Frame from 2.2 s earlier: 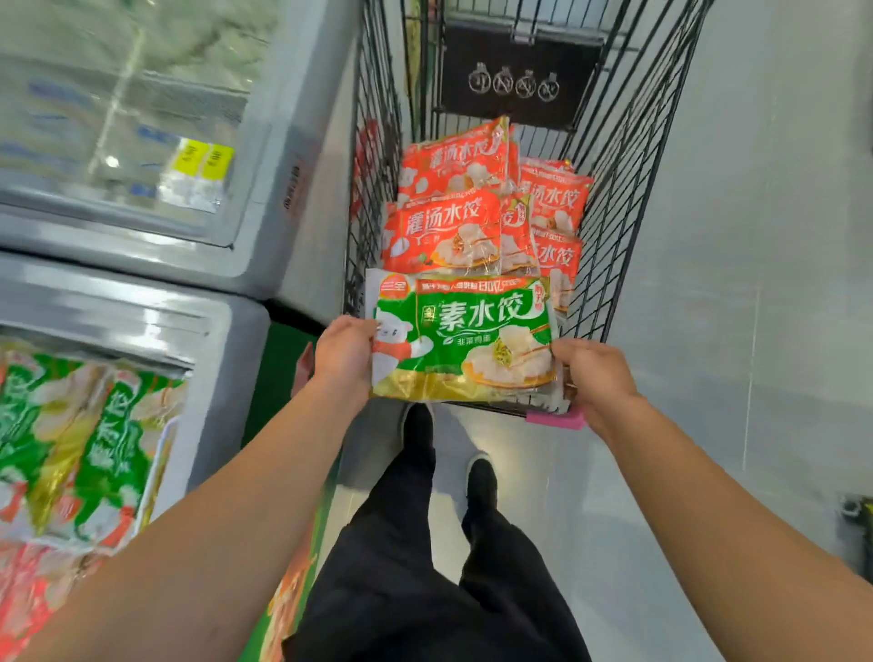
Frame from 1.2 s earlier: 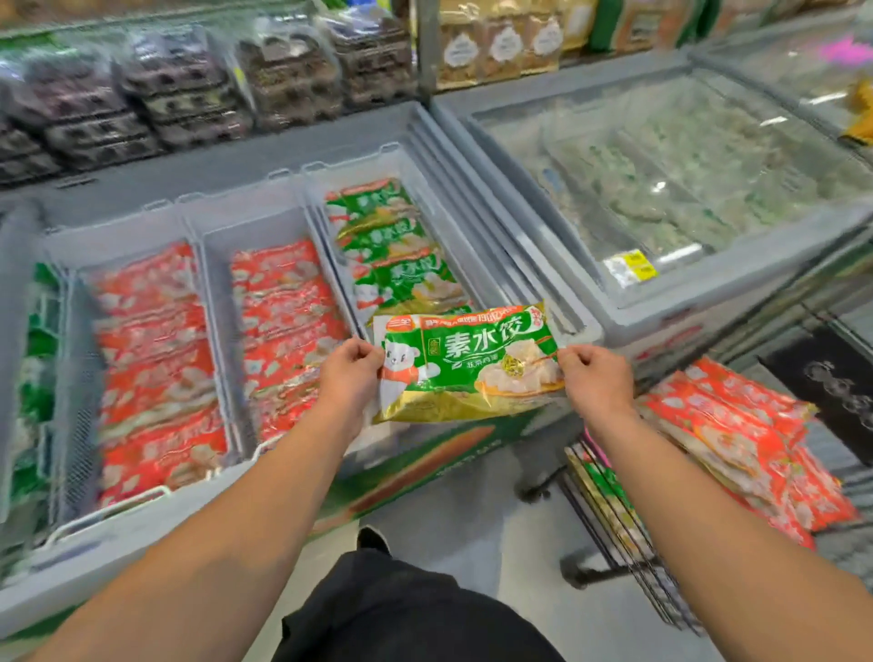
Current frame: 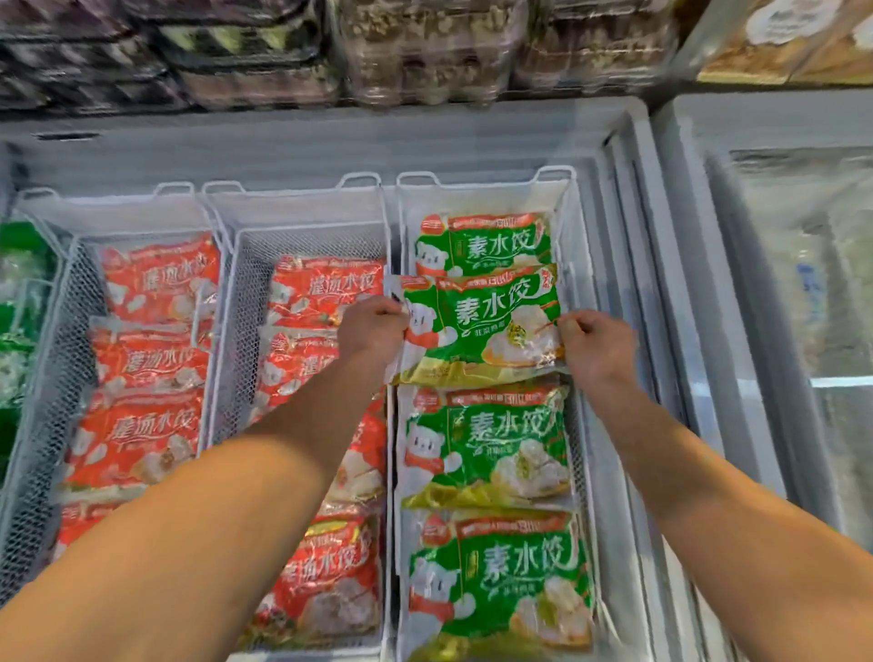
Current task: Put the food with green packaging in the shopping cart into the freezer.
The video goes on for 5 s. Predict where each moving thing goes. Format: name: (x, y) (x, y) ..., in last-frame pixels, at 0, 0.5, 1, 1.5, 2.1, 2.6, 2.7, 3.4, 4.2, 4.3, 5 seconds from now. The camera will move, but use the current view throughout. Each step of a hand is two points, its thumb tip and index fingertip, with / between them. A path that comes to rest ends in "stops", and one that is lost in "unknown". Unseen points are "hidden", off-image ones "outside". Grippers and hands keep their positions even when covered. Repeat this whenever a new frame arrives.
green dumpling bag: (477, 325) (481, 314) (481, 332) (482, 338) (482, 339) (481, 355) stops
left hand: (406, 311)/(409, 306) (422, 342)/(418, 339) (429, 372)/(422, 372) (424, 377)/(402, 351) (438, 392)/(430, 350) (444, 563)/(437, 495) (454, 637)/(450, 559) outside outside outside outside
right hand: (569, 315)/(556, 329) (539, 347)/(547, 339) (551, 366)/(554, 363) (551, 376)/(562, 341) (520, 388)/(536, 344) (519, 578)/(550, 520) outside/(571, 611) outside outside outside outside

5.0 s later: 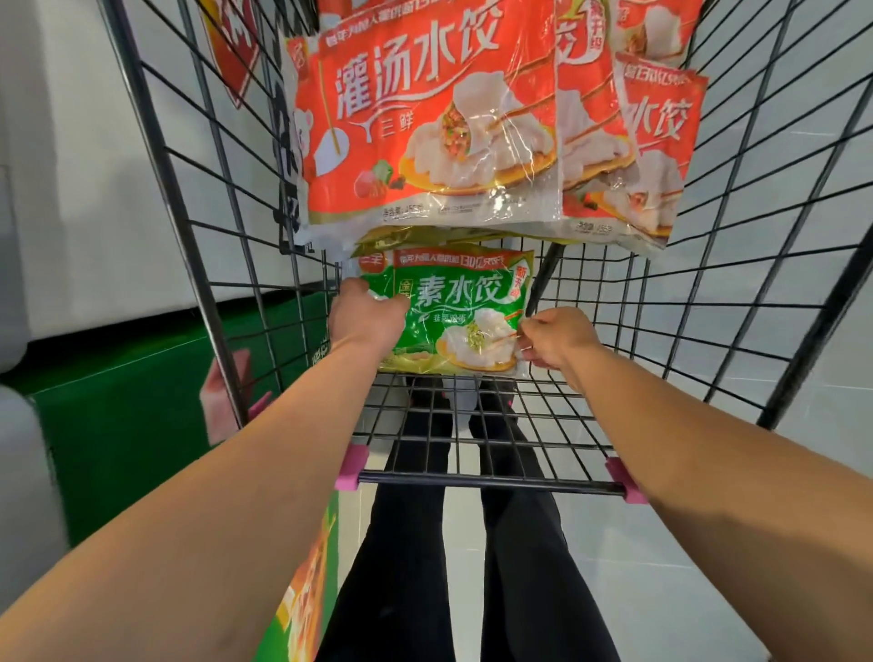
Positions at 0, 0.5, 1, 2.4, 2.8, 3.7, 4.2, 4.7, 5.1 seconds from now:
green dumpling bag: (443, 311) (480, 304) (486, 328) outside outside outside outside outside outside
left hand: (399, 299)/(362, 283) (408, 310)/(401, 312) (395, 313)/(406, 318) outside outside outside outside outside outside
right hand: (522, 321)/(517, 338) (571, 314)/(565, 325) (574, 317)/(573, 314) outside outside outside outside outside outside

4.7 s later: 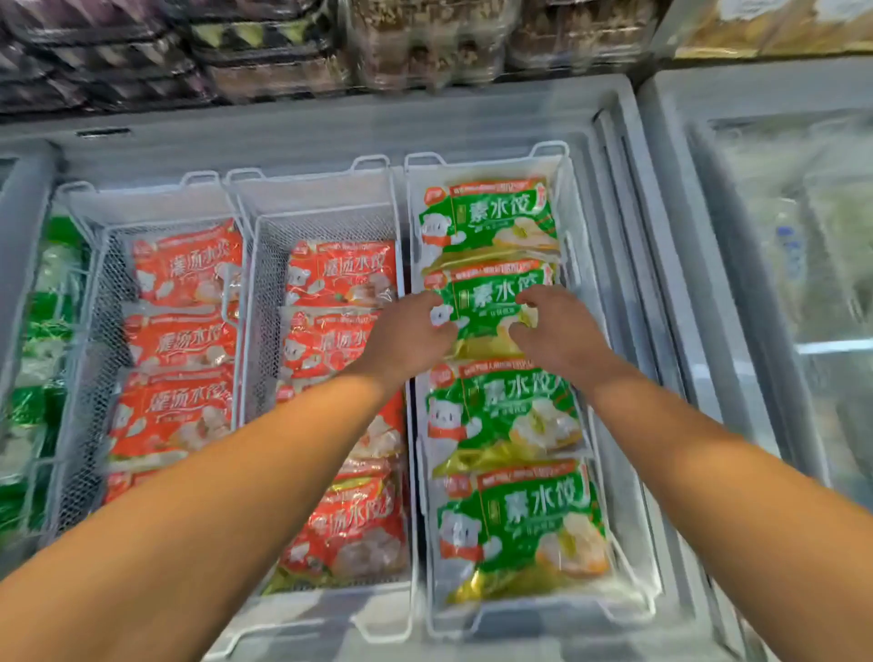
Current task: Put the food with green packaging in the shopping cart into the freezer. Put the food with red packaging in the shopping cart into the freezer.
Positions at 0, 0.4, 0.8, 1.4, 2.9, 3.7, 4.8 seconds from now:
red dumpling bag with white edge: outside outside outside outside outside outside (270, 569)
left hand: (456, 320)/(440, 291) (456, 523)/(450, 478) outside outside outside outside (204, 545)/(218, 539)
right hand: (514, 321)/(518, 290) (551, 543)/(563, 503) outside outside outside outside (371, 522)/(357, 532)

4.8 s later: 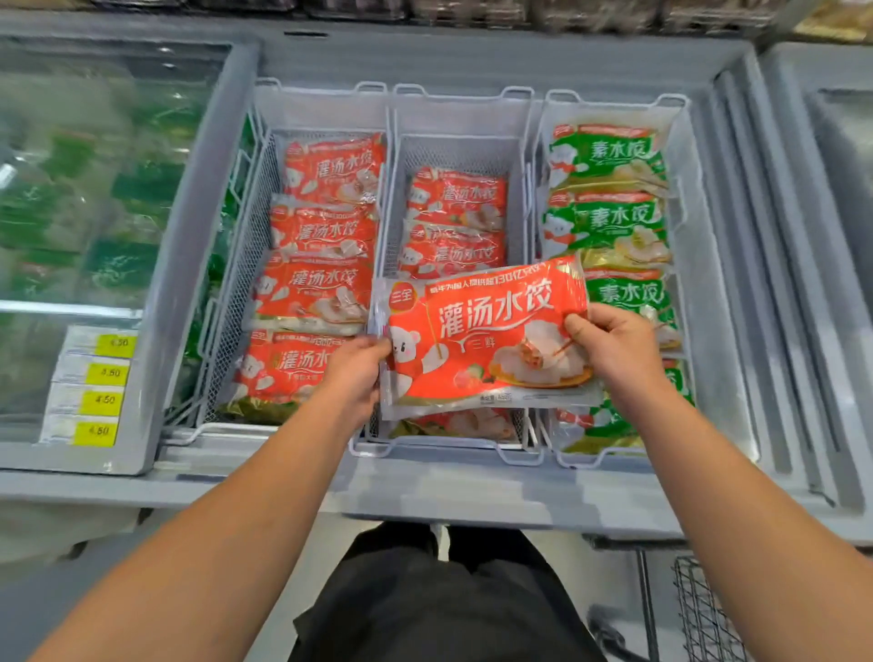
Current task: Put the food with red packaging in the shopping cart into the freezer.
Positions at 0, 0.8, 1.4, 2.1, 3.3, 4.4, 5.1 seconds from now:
red dumpling bag with white edge: (484, 337) (443, 365) (447, 377) (448, 385) stops
left hand: (394, 346)/(404, 345) (387, 357)/(390, 371) (410, 374)/(398, 371) (407, 421)/(418, 380) outside (860, 601)/(835, 571) (871, 621)/(848, 601)
right hand: (559, 319)/(550, 323) (478, 370)/(474, 372) (475, 379)/(488, 382) (467, 428)/(472, 409) outside outside outside

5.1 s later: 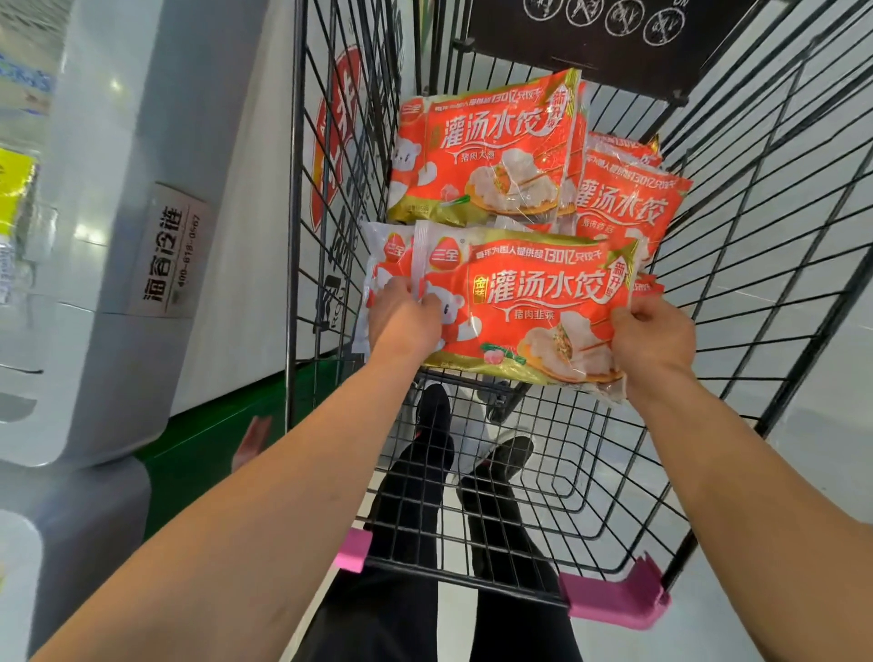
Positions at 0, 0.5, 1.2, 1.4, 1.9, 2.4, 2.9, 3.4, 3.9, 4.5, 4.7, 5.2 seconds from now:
red dumpling bag with gold edge: (525, 306) (544, 332) outside outside outside outside outside outside outside outside stops
left hand: (421, 288)/(410, 286) (420, 321)/(417, 327) outside outside outside outside outside outside outside outside outside outside
right hand: (616, 306)/(606, 308) (678, 331)/(666, 329) outside outside outside outside outside outside outside outside outside outside

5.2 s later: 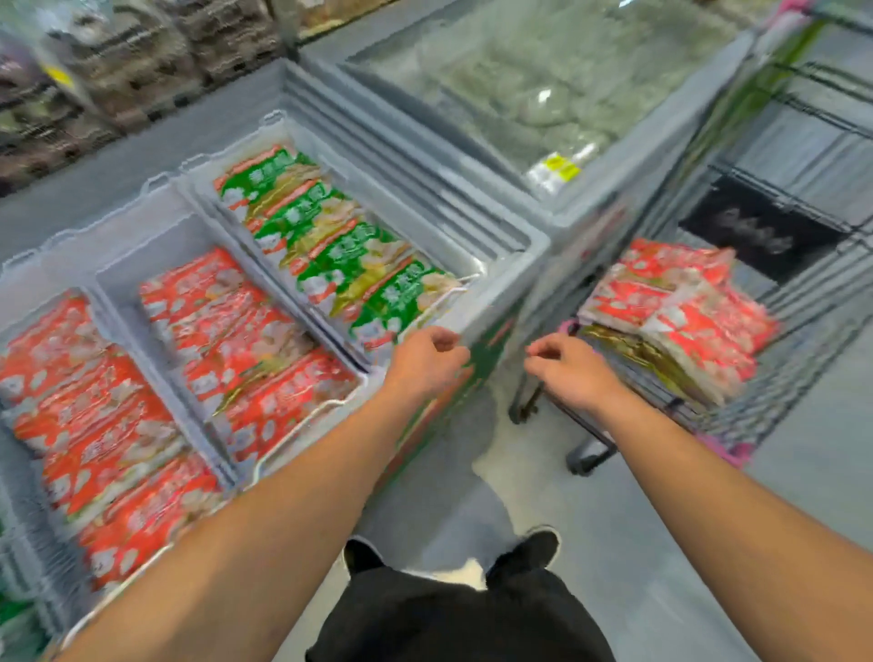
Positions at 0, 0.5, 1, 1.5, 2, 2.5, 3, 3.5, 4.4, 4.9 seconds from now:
red dumpling bag with white edge: (698, 338) (698, 338) (698, 338) (702, 341) (666, 321) (662, 331) (698, 313) (733, 299) (346, 322) (144, 335)
left hand: (478, 352)/(470, 344) (704, 332)/(687, 327) (695, 292)/(684, 293) (663, 312)/(652, 314) (625, 284)/(615, 286) (625, 288)/(619, 295) (654, 279)/(658, 282) (678, 258)/(676, 269) (205, 349)/(213, 361) (1, 382)/(4, 404)
right hand: (535, 364)/(532, 357) (778, 386)/(773, 382) (751, 320)/(751, 327) (723, 343)/(724, 352) (719, 343)/(725, 351) (729, 340)/(720, 337) (784, 318)/(775, 319) (849, 301)/(838, 304) (430, 269)/(422, 280) (221, 266)/(213, 274)

